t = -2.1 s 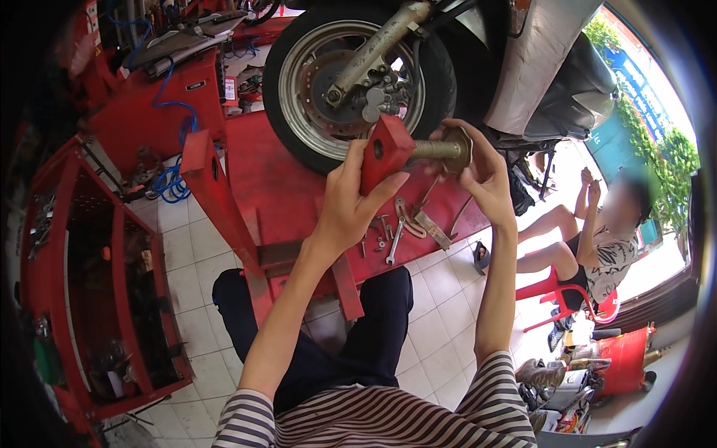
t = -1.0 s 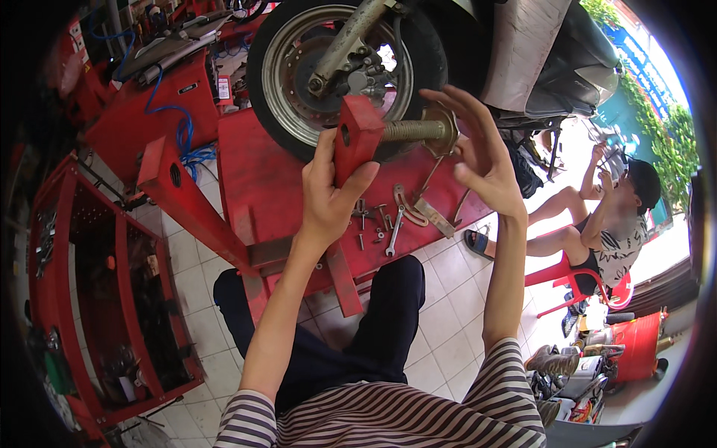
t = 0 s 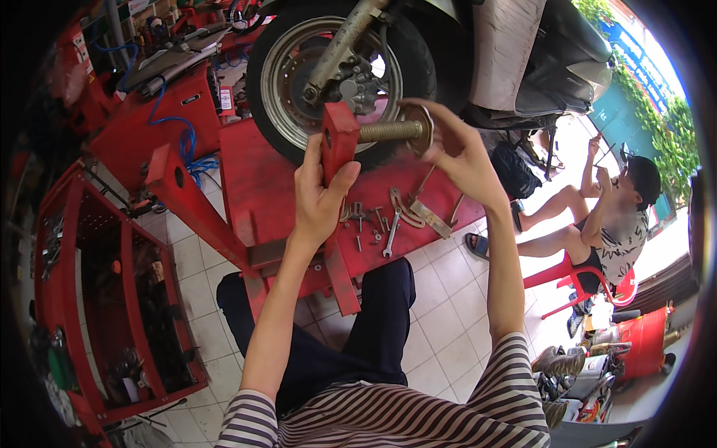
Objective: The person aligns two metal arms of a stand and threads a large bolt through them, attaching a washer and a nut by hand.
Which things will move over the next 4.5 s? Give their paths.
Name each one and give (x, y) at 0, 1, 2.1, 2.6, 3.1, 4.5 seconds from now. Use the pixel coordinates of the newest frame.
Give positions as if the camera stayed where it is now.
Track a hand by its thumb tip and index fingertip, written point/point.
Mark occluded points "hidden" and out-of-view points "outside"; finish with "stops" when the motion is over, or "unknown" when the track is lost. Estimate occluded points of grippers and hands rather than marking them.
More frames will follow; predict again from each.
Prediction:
left hand: (356, 161)/(341, 142) (355, 159)/(343, 133) (365, 162)/(347, 138) (361, 162)/(347, 139) (361, 161)/(344, 134) (369, 160)/(347, 129)
right hand: (413, 162)/(403, 103) (407, 174)/(428, 84) (435, 136)/(412, 93) (414, 174)/(420, 99) (398, 171)/(420, 89) (439, 129)/(419, 79)

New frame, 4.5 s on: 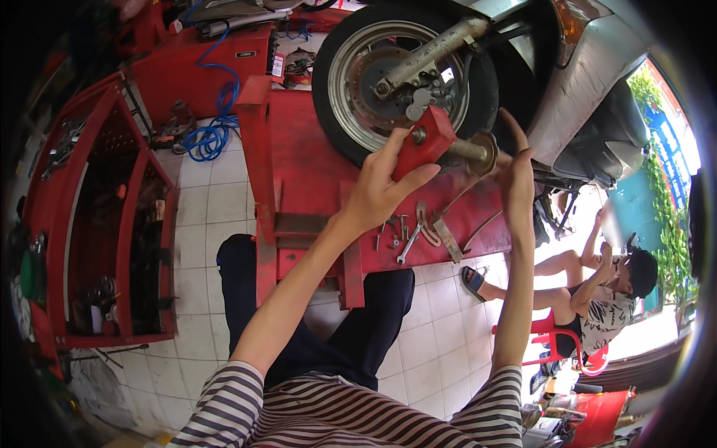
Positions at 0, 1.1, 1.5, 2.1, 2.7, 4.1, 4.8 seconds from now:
large threaded bolt with flanged head: (467, 150) (463, 148) (462, 149) (455, 148) stops
left hand: (436, 167)/(421, 133) (431, 165)/(417, 139) (429, 166)/(418, 139) (424, 166)/(412, 144) (421, 161)/(415, 132) (428, 167)/(414, 133) (428, 168)/(416, 139)
right hand: (507, 162)/(494, 113) (464, 169)/(478, 128) (481, 155)/(499, 112) (475, 199)/(474, 143) (484, 153)/(503, 106) (484, 182)/(477, 128) (480, 159)/(496, 112)

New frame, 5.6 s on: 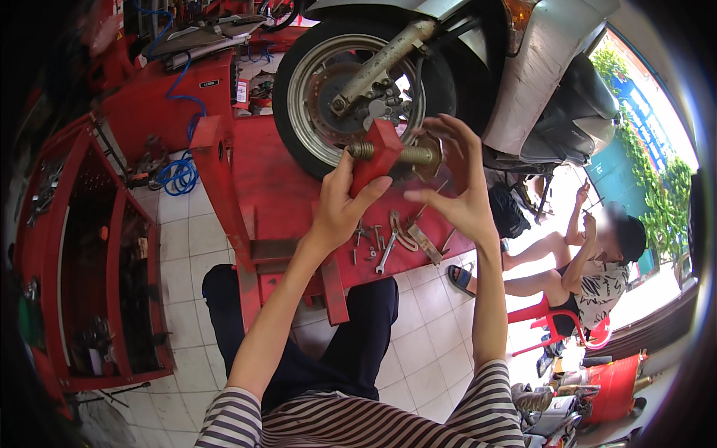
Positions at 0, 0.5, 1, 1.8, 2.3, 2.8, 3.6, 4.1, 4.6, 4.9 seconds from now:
right hand: (419, 181)/(449, 111) (434, 166)/(439, 121) (431, 181)/(430, 128) (420, 177)/(437, 126) (411, 189)/(442, 115) (438, 160)/(434, 124) (430, 179)/(417, 142) (451, 147)/(430, 123) (421, 170)/(422, 130) (421, 166)/(435, 114)

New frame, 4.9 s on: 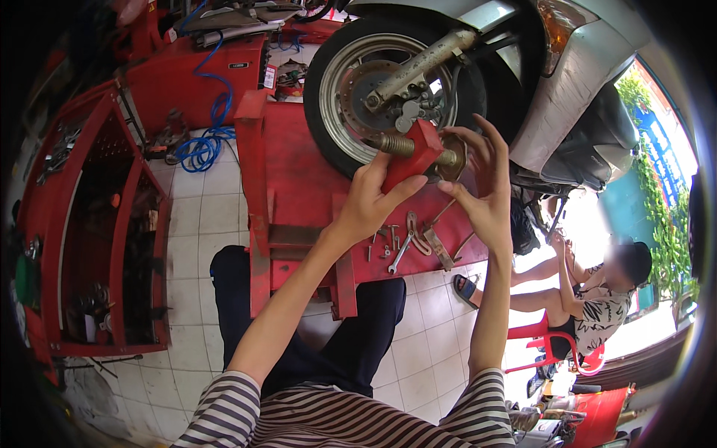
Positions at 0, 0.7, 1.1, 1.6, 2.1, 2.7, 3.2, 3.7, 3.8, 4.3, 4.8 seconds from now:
large threaded bolt with flanged head: hidden hidden hidden (383, 219) (383, 219) (380, 214) (414, 268) (304, 277) (253, 274) (168, 185) (186, 160)
left hand: (422, 182)/(411, 152) (421, 183)/(410, 156) (416, 182)/(405, 157) (408, 176)/(402, 164) (405, 172)/(403, 155) (406, 175)/(396, 155) (348, 297)/(338, 249) (233, 277)/(270, 264) (188, 270)/(236, 255) (119, 180)/(166, 175) (135, 154)/(178, 152)
right hand: (454, 172)/(471, 124) (459, 164)/(463, 127) (455, 165)/(453, 139) (422, 279)/(403, 283) (399, 278)/(399, 283) (364, 203)/(371, 201) (407, 281)/(401, 275) (355, 258)/(401, 188) (388, 195)/(438, 152) (366, 80)/(374, 80) (352, 193)/(383, 156)

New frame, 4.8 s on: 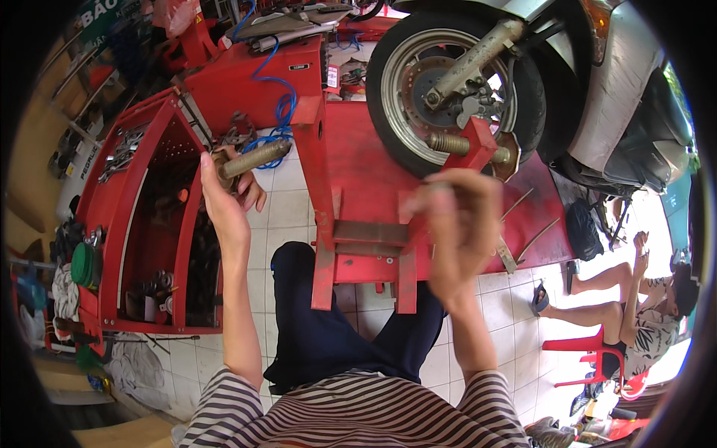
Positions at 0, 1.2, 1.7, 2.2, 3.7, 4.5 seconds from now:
large threaded bolt with flanged head: (249, 160) (251, 132) (251, 130) (245, 132) (249, 144) (248, 135)
left hand: (198, 157)/(241, 153) (214, 120)/(243, 115) (206, 92)/(250, 114) (229, 152)/(246, 86) (206, 153)/(242, 98) (198, 92)/(252, 132)
right hand: (406, 190)/(433, 153) (289, 171)/(301, 147) (291, 170)/(301, 144) (290, 170)/(300, 142) (293, 172)/(302, 146) (286, 171)/(302, 145)

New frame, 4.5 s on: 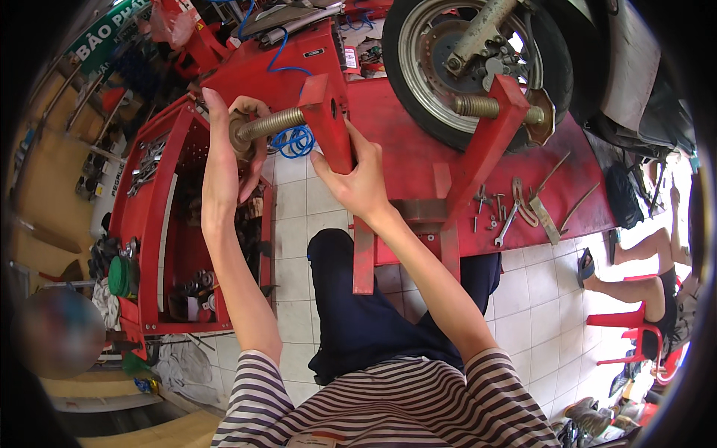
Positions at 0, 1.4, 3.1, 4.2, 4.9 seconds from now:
left hand: (201, 94)/(267, 123) (213, 144)/(260, 99) (248, 139)/(251, 96) (230, 120)/(263, 110) (237, 133)/(245, 92)
right hand: (311, 157)/(324, 128) (274, 120)/(337, 80) (274, 121)/(319, 79) (273, 123)/(312, 83) (275, 119)/(309, 85)

